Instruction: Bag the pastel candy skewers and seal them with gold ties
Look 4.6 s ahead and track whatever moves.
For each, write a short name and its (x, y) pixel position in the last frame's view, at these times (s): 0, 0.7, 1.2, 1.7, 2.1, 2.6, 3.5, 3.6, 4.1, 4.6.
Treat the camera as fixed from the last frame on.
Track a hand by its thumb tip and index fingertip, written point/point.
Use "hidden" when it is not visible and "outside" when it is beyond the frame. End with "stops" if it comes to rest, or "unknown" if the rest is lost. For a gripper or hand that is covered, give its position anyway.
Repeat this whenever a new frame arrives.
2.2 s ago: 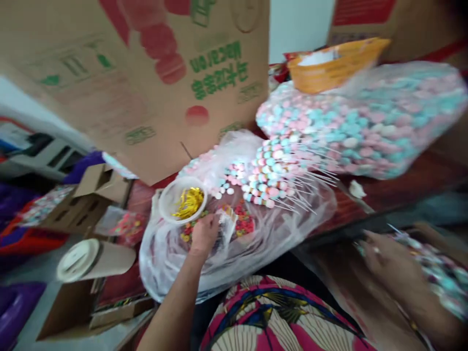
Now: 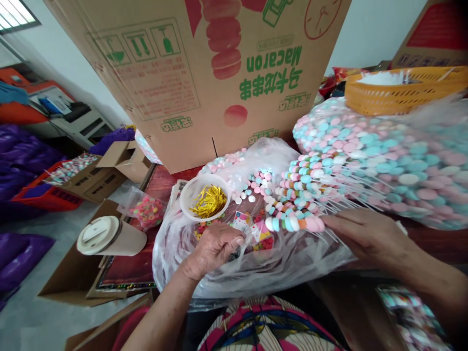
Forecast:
pastel candy skewer with pink end: (295, 224) (297, 239) (293, 249) (274, 254) (267, 245) (260, 253) (249, 253) (245, 265) (232, 271) (221, 276)
clear printed candy bag: (253, 237) (257, 241) (259, 247) (265, 256) (259, 247) (251, 257) (253, 251) (251, 260) (242, 241) (222, 272)
right hand: (335, 228)/(317, 225) (340, 241)/(319, 239) (326, 246)/(303, 243) unknown

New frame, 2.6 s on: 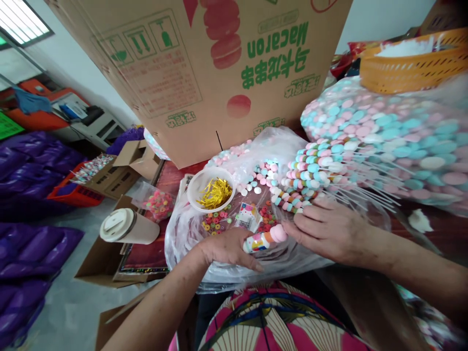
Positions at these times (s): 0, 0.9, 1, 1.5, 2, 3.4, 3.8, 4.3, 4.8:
pastel candy skewer with pink end: (263, 240) (252, 240) (248, 252) (237, 257) (227, 261) (183, 243) (209, 239) (226, 243) (227, 251)
clear printed candy bag: (254, 244) (257, 238) (254, 247) (246, 230) (227, 258) (184, 245) (208, 238) (227, 241) (228, 248)
gold twist tie: hidden hidden hidden hidden hidden (202, 186) (222, 198) (227, 212) (231, 226)
right hand: (300, 231)/(285, 230) (275, 229)/(276, 237) (272, 231)/(277, 239) (250, 229)/(254, 229) (240, 222)/(239, 227) (195, 183)/(205, 185) (226, 199)/(221, 196) (236, 224)/(221, 212) (236, 224)/(233, 196)

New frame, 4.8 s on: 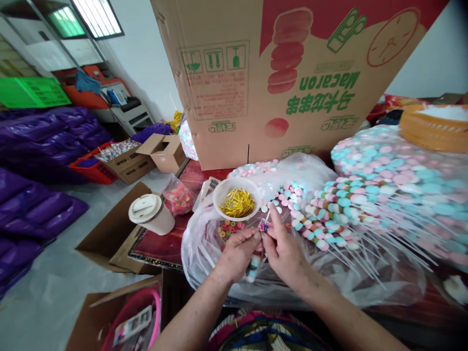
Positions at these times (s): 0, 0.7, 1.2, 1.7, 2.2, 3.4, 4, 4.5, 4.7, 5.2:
pastel candy skewer with pink end: (255, 261) (264, 241) (273, 228) (409, 295) hidden hidden hidden hidden hidden hidden
clear printed candy bag: (256, 258) (265, 238) (275, 229) (408, 298) hidden hidden hidden hidden hidden hidden
gold twist tie: (262, 237) (274, 239) hidden hidden hidden hidden hidden hidden hidden hidden
pastel candy skewer with blue end: hidden hidden hidden hidden hidden hidden (331, 243) (324, 239) (342, 240) (294, 220)
clear printed candy bag: hidden hidden hidden hidden (269, 239) (278, 243) (278, 267) (271, 286) (276, 270) (281, 256)
left hand: (265, 235)/(265, 247) (267, 232)/(253, 217) (283, 240)/(297, 255) (318, 285)/(307, 282) (269, 229)/(272, 226) (268, 241)/(276, 241) (266, 242)/(274, 239) (270, 282)/(267, 268) (275, 267)/(266, 267) (276, 262)/(266, 262)
right hand: (266, 236)/(265, 208) (281, 239)/(280, 248) (293, 247)/(295, 263) (359, 285)/(345, 286) unknown

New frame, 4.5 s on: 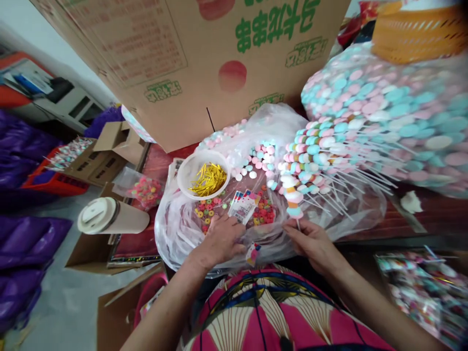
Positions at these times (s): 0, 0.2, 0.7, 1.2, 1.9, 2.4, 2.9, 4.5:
pastel candy skewer with blue end: (292, 196) (306, 193) (260, 187) (267, 183) (297, 197) (294, 212) (290, 216) (275, 230)
clear printed candy bag: (249, 252) (250, 238) (252, 225) (252, 215) (246, 218) (244, 215) (247, 218) (265, 233)
left hand: (248, 249)/(245, 237) (249, 236)/(242, 238) (247, 232)/(240, 234) (240, 221)/(240, 230) (231, 219)/(234, 233) (228, 217)/(233, 229) (230, 218)/(233, 231) (282, 252)/(274, 242)
right hand: (287, 225)/(285, 228) (281, 227)/(277, 219) (259, 221)/(261, 221) (268, 211)/(273, 220) (339, 211)/(318, 202) (337, 220)/(315, 209) (340, 224)/(315, 215) (303, 217)/(294, 220)

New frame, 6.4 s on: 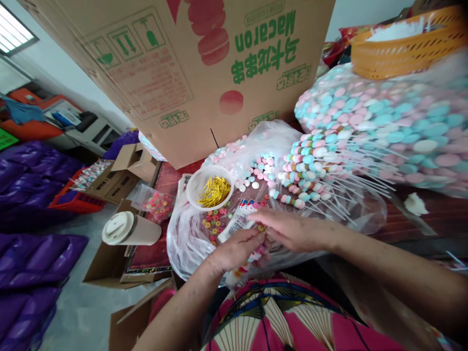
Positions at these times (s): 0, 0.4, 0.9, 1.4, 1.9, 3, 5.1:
pastel candy skewer with blue end: (247, 260) (247, 255) (254, 245) (246, 249) (232, 263) (193, 252) hidden
clear printed candy bag: (248, 259) (246, 257) (254, 245) (246, 247) (231, 266) (193, 254) hidden
left hand: (269, 233)/(270, 248) (246, 218)/(252, 220) (255, 229)/(252, 234) (256, 231)/(259, 237) (246, 250)/(243, 257) (193, 233)/(200, 237) unknown
right hand: (268, 228)/(250, 221) (259, 216)/(270, 225) (252, 218)/(262, 226) (249, 228)/(254, 235) (246, 243)/(234, 241) (218, 191)/(220, 195) (210, 202)/(211, 196)

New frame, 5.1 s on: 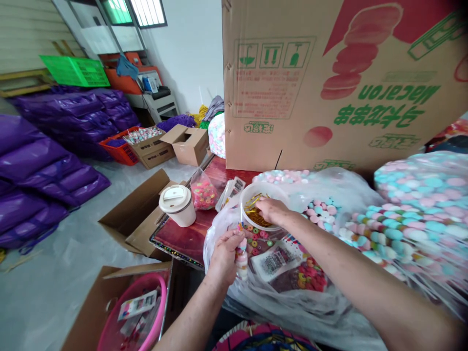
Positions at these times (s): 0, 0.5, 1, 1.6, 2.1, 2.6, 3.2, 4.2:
pastel candy skewer with blue end: hidden hidden (264, 266) (271, 272) (279, 287) hidden hidden (294, 303)
clear printed candy bag: hidden hidden (264, 268) (271, 272) (279, 287) hidden hidden (292, 305)
gold twist tie: hidden (268, 201) (266, 236) (263, 249) (286, 258) hidden hidden hidden
right hand: (255, 214)/(256, 209) (269, 202)/(268, 208) (270, 242)/(261, 221) (278, 249)/(271, 244) (297, 262)/(296, 276) (333, 251)/(323, 248) (315, 265)/(303, 254) (318, 288)/(298, 275)

